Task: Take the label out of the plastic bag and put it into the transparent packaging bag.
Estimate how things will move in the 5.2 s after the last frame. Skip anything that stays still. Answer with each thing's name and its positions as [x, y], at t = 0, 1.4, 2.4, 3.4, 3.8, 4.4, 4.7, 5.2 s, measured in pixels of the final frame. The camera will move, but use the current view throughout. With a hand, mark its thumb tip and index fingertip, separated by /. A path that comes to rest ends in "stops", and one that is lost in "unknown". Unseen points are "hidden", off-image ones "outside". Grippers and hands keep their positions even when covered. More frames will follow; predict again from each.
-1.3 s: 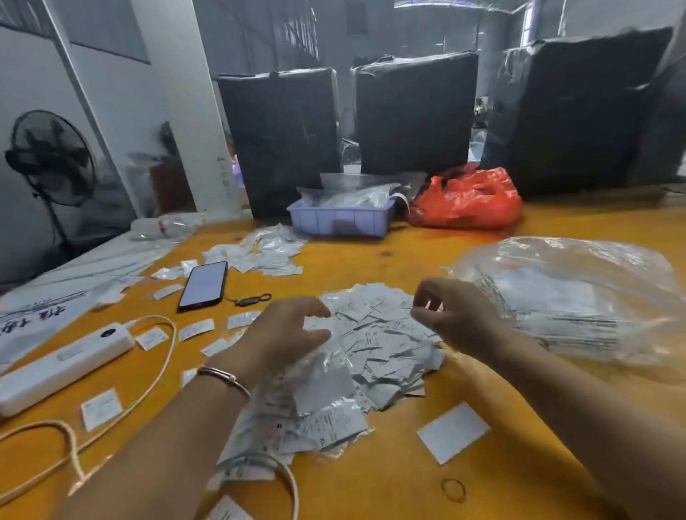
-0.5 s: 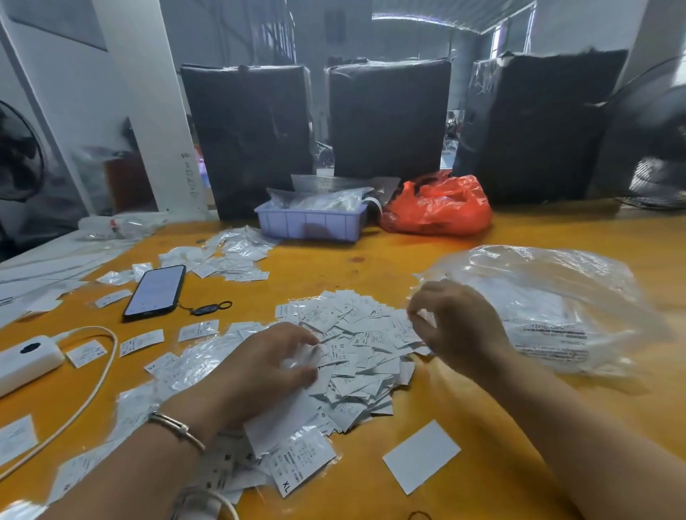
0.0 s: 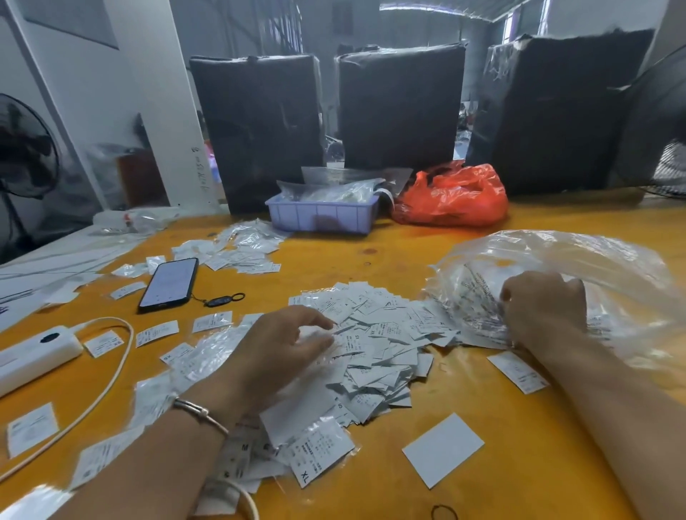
small clear packaging bag: hidden [329, 310] [328, 311] [352, 342] [344, 351] [340, 337] [343, 333] [339, 349]
white printed label: hidden hidden [386, 334] [371, 369] [381, 307] [380, 297] [381, 297] [374, 326]
left hand: [334, 334]/[337, 323] [334, 324]/[327, 329] [341, 320]/[330, 330] [366, 355]/[357, 349] [348, 344]/[347, 345] [350, 340]/[342, 337] [350, 344]/[346, 335] [352, 345]/[350, 337]
right hand: [509, 301]/[509, 299] [396, 321]/[391, 309] [403, 319]/[383, 317] [357, 342]/[355, 343] [392, 305]/[380, 279] [388, 297]/[390, 271] [392, 295]/[391, 279] [388, 314]/[382, 314]

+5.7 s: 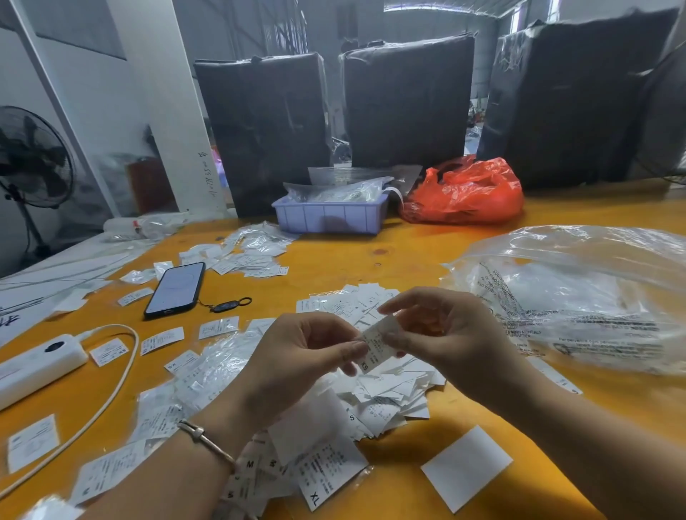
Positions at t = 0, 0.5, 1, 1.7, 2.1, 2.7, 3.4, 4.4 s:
white printed label: [377, 343] [350, 362] hidden hidden hidden hidden hidden hidden
left hand: [367, 350]/[366, 346] [364, 342]/[363, 336] [278, 334]/[284, 341] [299, 376]/[297, 360] [305, 341]/[294, 347] [349, 354]/[354, 349] [347, 354]/[354, 352] [337, 323]/[326, 331]
right hand: [386, 333]/[380, 316] [373, 339]/[364, 336] [362, 373]/[346, 320] [359, 390]/[349, 339] [369, 375]/[357, 326] [539, 301]/[532, 301] [536, 289]/[525, 291] [357, 354]/[350, 330]

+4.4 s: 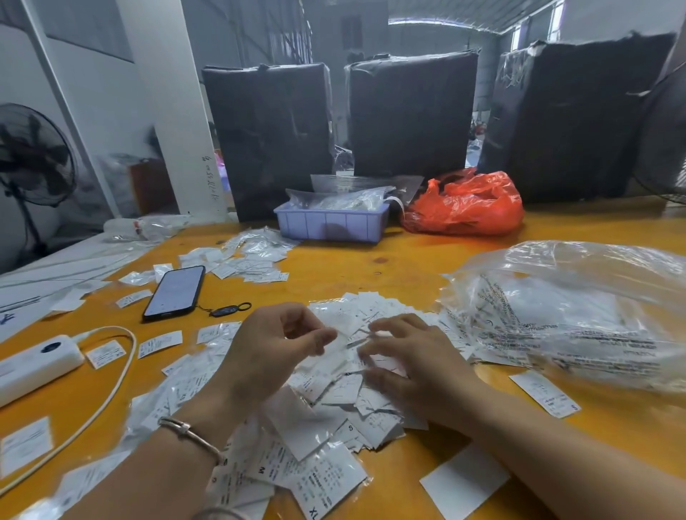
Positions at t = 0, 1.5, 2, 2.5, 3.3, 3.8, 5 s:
small clear packaging bag: [334, 322] [338, 343] [346, 331] [356, 334] [359, 344] [360, 361] [350, 377]
white printed label: hidden hidden [395, 338] [385, 356] [388, 307] [385, 328] [350, 381]
left hand: [338, 332]/[327, 339] [338, 352]/[347, 332] [348, 332]/[350, 343] [360, 347]/[356, 347] [362, 357]/[357, 353] [364, 358]/[359, 357] [364, 351]/[366, 359]
right hand: [357, 364]/[350, 340] [392, 354]/[386, 354] [397, 335]/[392, 303] [365, 343]/[365, 344] [396, 314]/[400, 302] [397, 317]/[399, 323] [365, 357]/[360, 349]

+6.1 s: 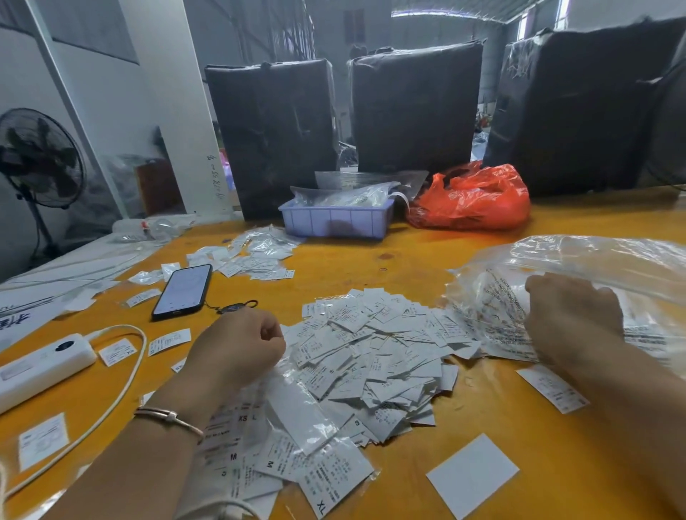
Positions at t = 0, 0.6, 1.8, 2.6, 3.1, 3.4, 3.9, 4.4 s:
white size L label: [473, 476] [473, 476] [473, 476] [473, 476] [473, 476] [473, 476] [463, 469] [427, 434]
small clear packaging bag: hidden hidden [361, 343] [346, 322] [345, 324] [332, 338] [329, 345] [337, 347]
left hand: [273, 340]/[282, 350] [309, 332]/[322, 330] [352, 333]/[357, 341] [345, 329]/[347, 329] [353, 337]/[346, 341] [338, 350]/[335, 335] [349, 354]/[357, 335] [350, 351]/[357, 341]
right hand: [545, 304]/[533, 301] [536, 293]/[530, 301] [398, 355]/[391, 314] [521, 288]/[504, 282] [561, 293]/[562, 273] [460, 436]/[441, 408] [460, 490]/[443, 438] [435, 442]/[434, 417]

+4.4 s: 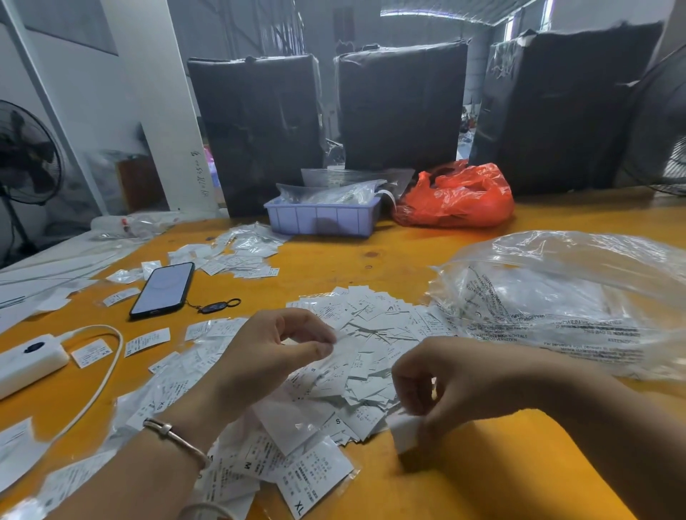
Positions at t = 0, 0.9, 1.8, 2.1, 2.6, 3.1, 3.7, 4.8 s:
white size L label: [407, 431] [392, 319] [369, 347] [366, 345] [394, 314] [384, 324] [389, 318] [407, 291]
small clear packaging bag: [318, 345] [319, 346] [296, 325] [310, 319] [313, 320] [313, 323] [321, 329] [341, 353]
left hand: [332, 349]/[338, 339] [338, 347]/[340, 338] [308, 319]/[311, 318] [330, 337]/[314, 313] [320, 327]/[326, 319] [319, 317]/[327, 311] [326, 341]/[316, 325] [341, 350]/[342, 338]
right hand: [415, 439]/[414, 414] [394, 337]/[373, 316] [376, 350]/[376, 359] [366, 356]/[366, 354] [384, 322]/[386, 330] [377, 317]/[381, 336] [379, 328]/[370, 297] [400, 294]/[404, 291]

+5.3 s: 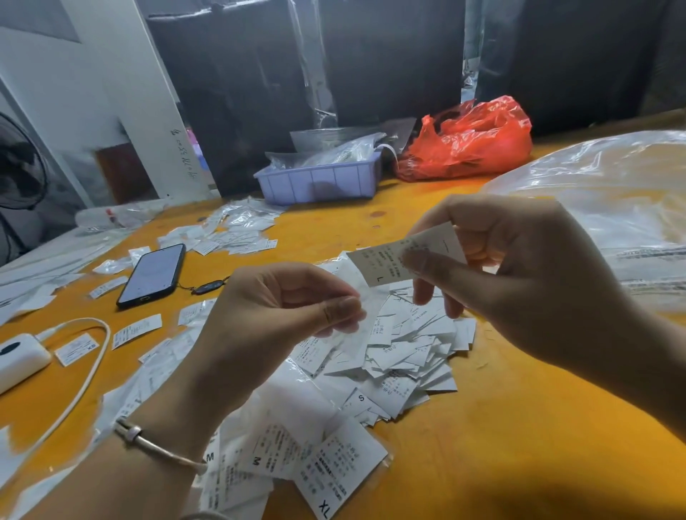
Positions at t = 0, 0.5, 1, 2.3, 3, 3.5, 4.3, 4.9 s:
white size L label: [407, 257] [405, 289] [389, 297] [347, 337] [325, 341] hidden hidden hidden
small clear packaging bag: [352, 315] [349, 327] [349, 327] [346, 338] [327, 341] hidden hidden hidden
left hand: [359, 310]/[357, 299] [361, 314]/[363, 308] [363, 310]/[372, 310] [381, 323]/[368, 307] [367, 322]/[370, 307] [292, 338]/[280, 334] [368, 372]/[350, 347] [365, 331]/[353, 331]
right hand: [404, 256]/[403, 260] [410, 291]/[409, 302] [389, 299]/[392, 303] [384, 317]/[372, 309] [378, 312]/[383, 309] [394, 334]/[387, 279] [401, 336]/[399, 324] [535, 227]/[544, 216]

